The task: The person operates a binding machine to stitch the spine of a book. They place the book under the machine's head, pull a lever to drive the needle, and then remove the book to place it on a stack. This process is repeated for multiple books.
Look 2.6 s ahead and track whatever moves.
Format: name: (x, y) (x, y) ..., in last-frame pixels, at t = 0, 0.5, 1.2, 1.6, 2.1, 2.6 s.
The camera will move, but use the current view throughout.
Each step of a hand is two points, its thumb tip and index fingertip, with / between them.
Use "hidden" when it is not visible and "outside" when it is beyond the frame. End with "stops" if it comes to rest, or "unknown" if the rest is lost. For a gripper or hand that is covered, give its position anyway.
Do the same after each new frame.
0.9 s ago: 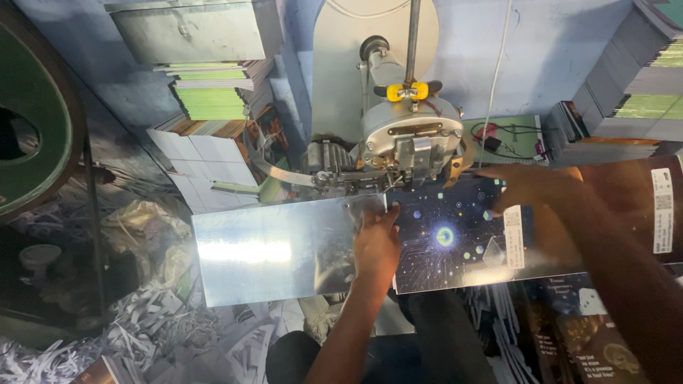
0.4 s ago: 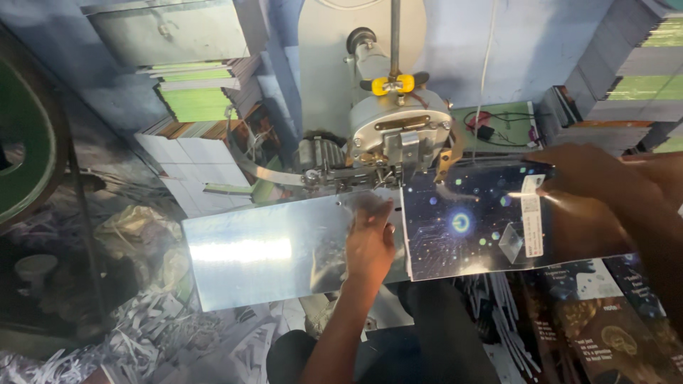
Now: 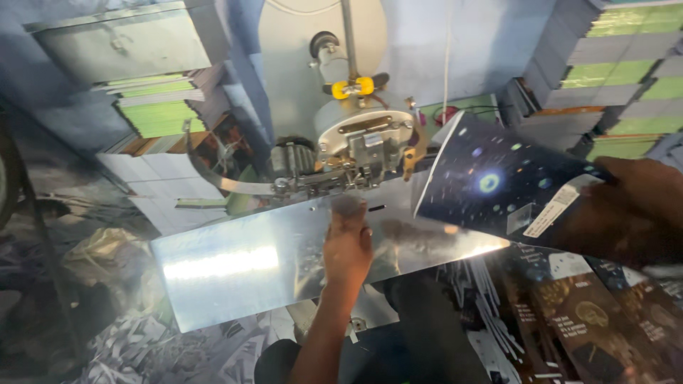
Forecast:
long book with blue and brown cover: (557, 203) (644, 232) (589, 252) (617, 271) stops
right hand: (588, 190)/(593, 169) (673, 242)/(670, 238) (530, 258)/(533, 250) (530, 242)/(541, 221) (465, 154)/(487, 120) (357, 112)/(368, 65)

